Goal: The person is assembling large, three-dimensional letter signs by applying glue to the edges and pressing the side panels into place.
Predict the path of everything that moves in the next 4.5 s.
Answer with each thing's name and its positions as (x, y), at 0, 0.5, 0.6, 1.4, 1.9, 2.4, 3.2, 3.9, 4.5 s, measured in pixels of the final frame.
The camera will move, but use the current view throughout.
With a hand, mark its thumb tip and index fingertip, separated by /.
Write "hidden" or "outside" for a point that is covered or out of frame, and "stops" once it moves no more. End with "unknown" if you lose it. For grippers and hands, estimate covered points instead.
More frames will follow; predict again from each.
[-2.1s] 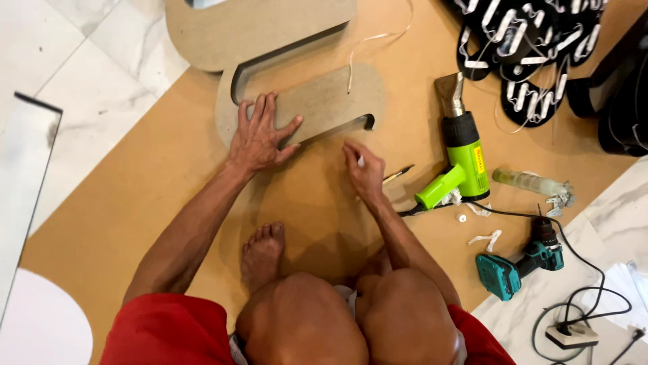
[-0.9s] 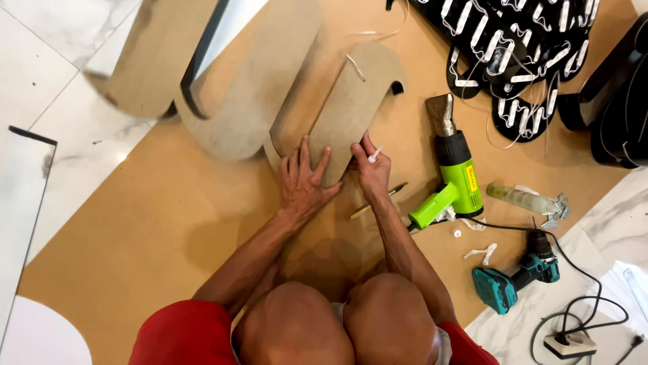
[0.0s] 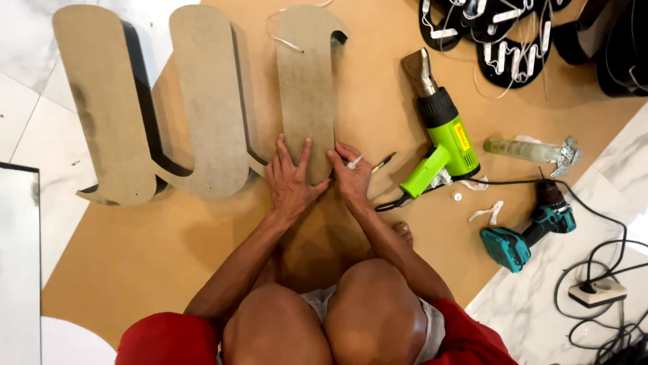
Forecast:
small white glue bottle: (353, 163) (357, 144) (357, 143) (353, 148) (358, 159) (364, 132) (371, 120) stops
left hand: (327, 181)/(310, 139) (325, 181)/(296, 127) (316, 178)/(300, 134) (344, 140)/(287, 102) (340, 143)/(272, 113) (331, 141)/(275, 110) stops
right hand: (329, 153)/(337, 144) (334, 135)/(345, 123) (335, 135)/(344, 122) (332, 140)/(336, 129) (337, 166)/(343, 145) (358, 139)/(367, 114) (372, 111)/(361, 114) (365, 110)/(357, 113) (363, 110)/(356, 113)

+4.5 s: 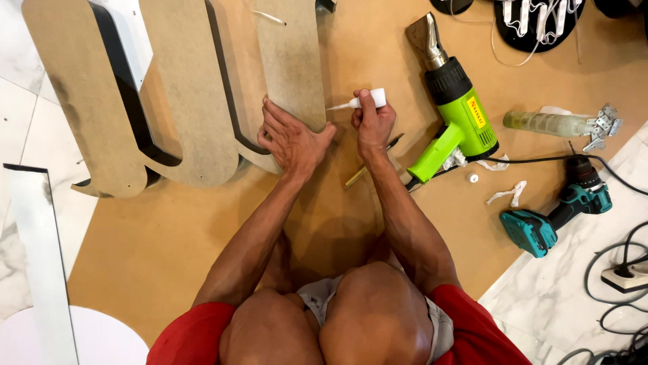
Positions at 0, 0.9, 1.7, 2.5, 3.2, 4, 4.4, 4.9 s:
small white glue bottle: (367, 99) (360, 115) (344, 119) (345, 118) (346, 118) (346, 117) (349, 127) (348, 130)
left hand: (330, 127)/(266, 99) (330, 127)/(265, 98) (328, 122)/(264, 99) (331, 123)/(264, 98) (330, 123)/(263, 98) (331, 122)/(264, 98) (332, 124)/(265, 97) (300, 179)/(283, 139)
right hand: (362, 91)/(355, 94) (351, 115)/(370, 109) (325, 116)/(327, 115) (325, 116)/(329, 117) (326, 114)/(330, 115) (326, 114)/(331, 116) (329, 119)/(331, 121) (326, 125)/(330, 120)

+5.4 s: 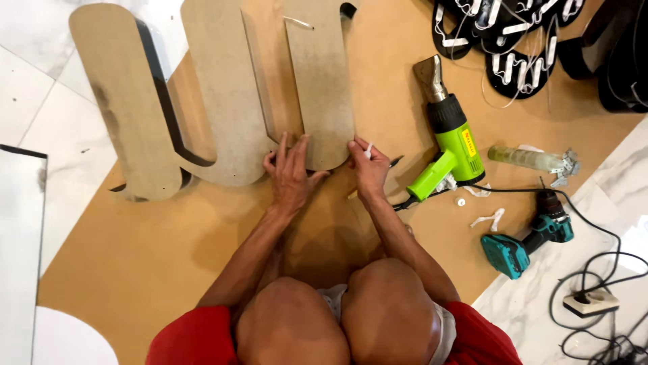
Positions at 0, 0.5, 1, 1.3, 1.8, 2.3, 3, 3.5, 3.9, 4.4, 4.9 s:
large tan 3D letter m with black sides: (224, 87) (219, 88) (221, 92) (224, 93) (228, 91) (280, 47) (280, 47) (279, 50) (280, 45) stops
small white glue bottle: (368, 153) (366, 147) (356, 166) (360, 178) (334, 124) (311, 125) (317, 101) (319, 96) (305, 78) (297, 81) (296, 81)
left hand: (326, 174)/(307, 137) (324, 166)/(298, 130) (322, 175)/(297, 149) (329, 188)/(281, 155) (305, 206)/(273, 166) (256, 184)/(261, 126) (290, 165)/(265, 124) (268, 136)/(255, 123) (268, 131)/(256, 123) stops
right hand: (350, 143)/(356, 137) (349, 139)/(355, 132) (341, 158)/(347, 152) (337, 171)/(342, 168) (315, 121)/(316, 112) (303, 128)/(297, 117) (315, 111)/(306, 85) (318, 91)/(314, 87) (296, 72)/(294, 76) (285, 76)/(293, 87) (283, 76)/(293, 89)

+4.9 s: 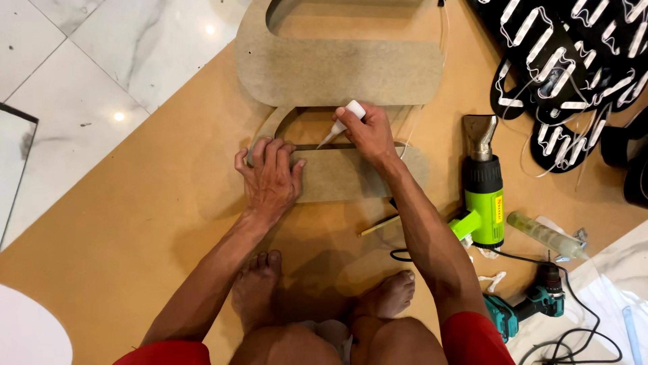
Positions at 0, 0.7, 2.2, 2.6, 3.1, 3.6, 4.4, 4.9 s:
small white glue bottle: (347, 117) (364, 115) (337, 145) (325, 149) (324, 148) (345, 155) (355, 165) (356, 161)
left hand: (301, 160)/(291, 150) (302, 159)/(291, 151) (302, 160)/(292, 150) (302, 159)/(292, 150) (302, 160)/(292, 151) (302, 158)/(292, 151) (296, 215)/(285, 148) (295, 209)/(289, 148)
right hand: (335, 108)/(341, 124) (357, 123)/(368, 106) (323, 146)/(318, 138) (313, 156)/(306, 147) (312, 154)/(308, 145) (320, 144)/(320, 139) (336, 146)/(335, 140) (335, 145)/(334, 139)

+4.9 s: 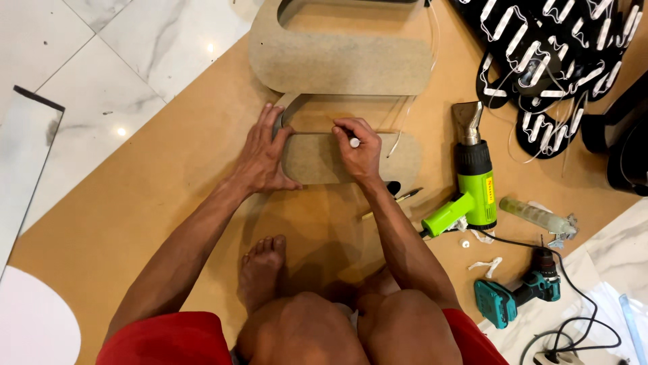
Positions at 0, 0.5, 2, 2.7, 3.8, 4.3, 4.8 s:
large tan 3D letter m with black sides: (340, 65) (339, 64) (334, 77) stops
small white glue bottle: (354, 142) (355, 142) (367, 150) (373, 147) (357, 126) (328, 121) (328, 123)
left hand: (299, 190)/(293, 132) (292, 194)/(291, 131) (259, 181)/(292, 149) (309, 172)/(301, 152) stops
right hand: (335, 128)/(334, 121) (335, 128)/(334, 122) (345, 135)/(345, 130) (350, 131)/(347, 129) (358, 122)/(354, 115) (321, 116)/(323, 118) (319, 123)/(323, 125)

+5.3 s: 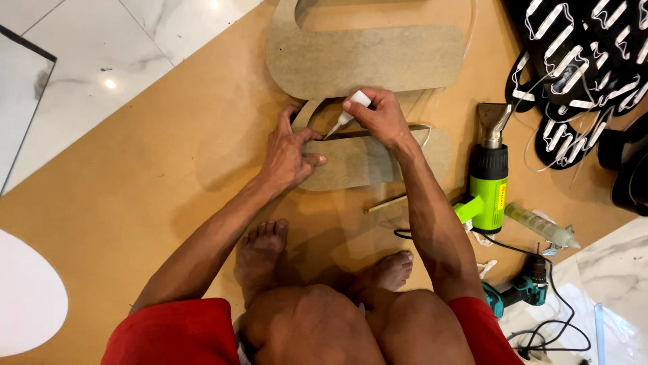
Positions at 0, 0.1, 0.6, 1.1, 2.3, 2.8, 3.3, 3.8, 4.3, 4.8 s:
small white glue bottle: (353, 107) (352, 108) (361, 107) (403, 105) (380, 110) stops
left hand: (324, 160)/(318, 140) (324, 160)/(318, 140) (323, 161)/(319, 140) (322, 161)/(318, 140) (321, 158)/(315, 140) (325, 158)/(316, 140) (325, 158)/(316, 139) (322, 161)/(310, 127) (305, 139)/(296, 116) (304, 138)/(296, 116)
right hand: (344, 106)/(345, 106) (344, 107)/(345, 107) (353, 106)/(353, 106) (392, 119)/(403, 98) (328, 171)/(324, 129) (335, 149)/(331, 128) (329, 142)/(323, 138) (332, 144)/(325, 139) (335, 154)/(348, 145) (404, 155)/(413, 127)

